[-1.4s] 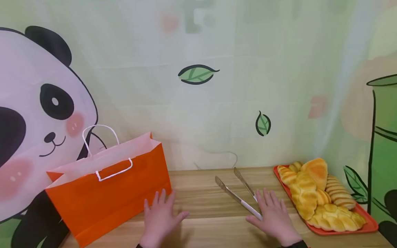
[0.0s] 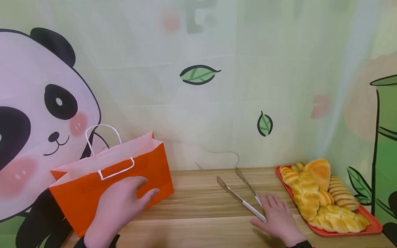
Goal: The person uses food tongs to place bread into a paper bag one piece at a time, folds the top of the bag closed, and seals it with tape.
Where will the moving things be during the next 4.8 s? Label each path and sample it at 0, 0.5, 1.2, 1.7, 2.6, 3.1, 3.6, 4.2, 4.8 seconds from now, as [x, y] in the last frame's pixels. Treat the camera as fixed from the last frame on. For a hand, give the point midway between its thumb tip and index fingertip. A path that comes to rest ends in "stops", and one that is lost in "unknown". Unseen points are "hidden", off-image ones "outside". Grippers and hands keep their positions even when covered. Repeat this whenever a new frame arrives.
orange paper bag: [114, 187] [114, 187] [114, 187] [114, 187] [116, 187] [128, 185] [144, 183] [160, 181] [172, 179]
left hand: [155, 185] [131, 180] [110, 158] [118, 164] [118, 169] [125, 170] [139, 168] [152, 167] [163, 168]

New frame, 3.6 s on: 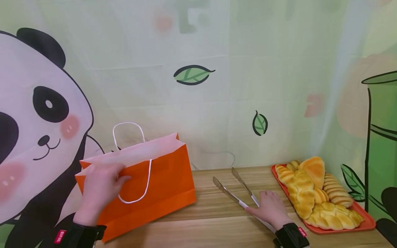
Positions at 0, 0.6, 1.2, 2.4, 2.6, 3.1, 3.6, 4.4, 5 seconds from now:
orange paper bag: [138, 186] [155, 183] [167, 181] [170, 179] stops
metal tongs with white handles: [239, 194] [239, 194] [239, 194] [239, 194] [240, 194] [241, 193] [244, 192] [249, 188] [255, 181]
left hand: [133, 170] [147, 170] [158, 170] [162, 170] stops
right hand: [247, 199] [244, 199] [243, 200] [241, 200] [241, 200] [243, 201] [246, 199] [249, 193] [256, 186]

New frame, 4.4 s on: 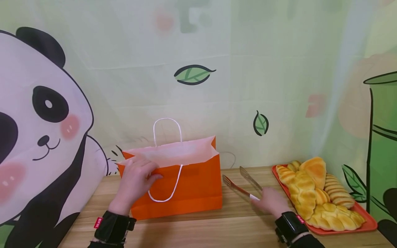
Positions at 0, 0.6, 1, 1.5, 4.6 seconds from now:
metal tongs with white handles: [249, 189] [256, 181] [264, 180] [274, 175] hidden
right hand: [250, 194] [257, 187] [264, 185] [274, 182] unknown

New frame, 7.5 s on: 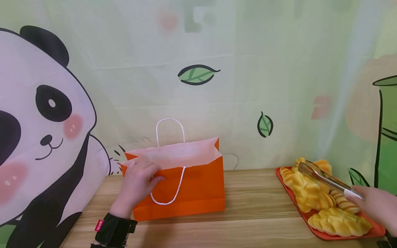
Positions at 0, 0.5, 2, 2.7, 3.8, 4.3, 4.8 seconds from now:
metal tongs with white handles: hidden [321, 177] [282, 151] [272, 132] [233, 125] [224, 143] [223, 150]
braided golden bread: hidden [295, 183] [256, 156] [244, 134] [206, 129] [200, 145] [199, 151]

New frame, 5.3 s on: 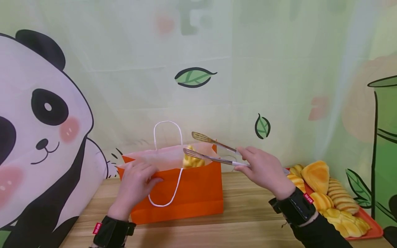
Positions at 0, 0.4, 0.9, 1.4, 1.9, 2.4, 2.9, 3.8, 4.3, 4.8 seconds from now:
metal tongs with white handles: [220, 152] [220, 151] [220, 152] [224, 151] [235, 148] [247, 147] [262, 148] [284, 157] [292, 163] [299, 171]
right hand: [231, 158] [230, 159] [229, 162] [231, 161] [241, 160] [252, 159] [266, 159] [285, 168] [293, 173] [301, 179]

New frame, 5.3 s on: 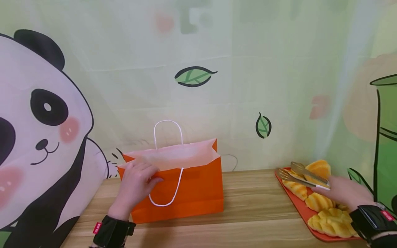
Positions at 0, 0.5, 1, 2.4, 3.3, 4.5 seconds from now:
metal tongs with white handles: [307, 179] [310, 182] [310, 184] [311, 186] stops
right hand: [308, 186] [310, 188] [313, 189] [309, 193] [309, 193] [314, 193]

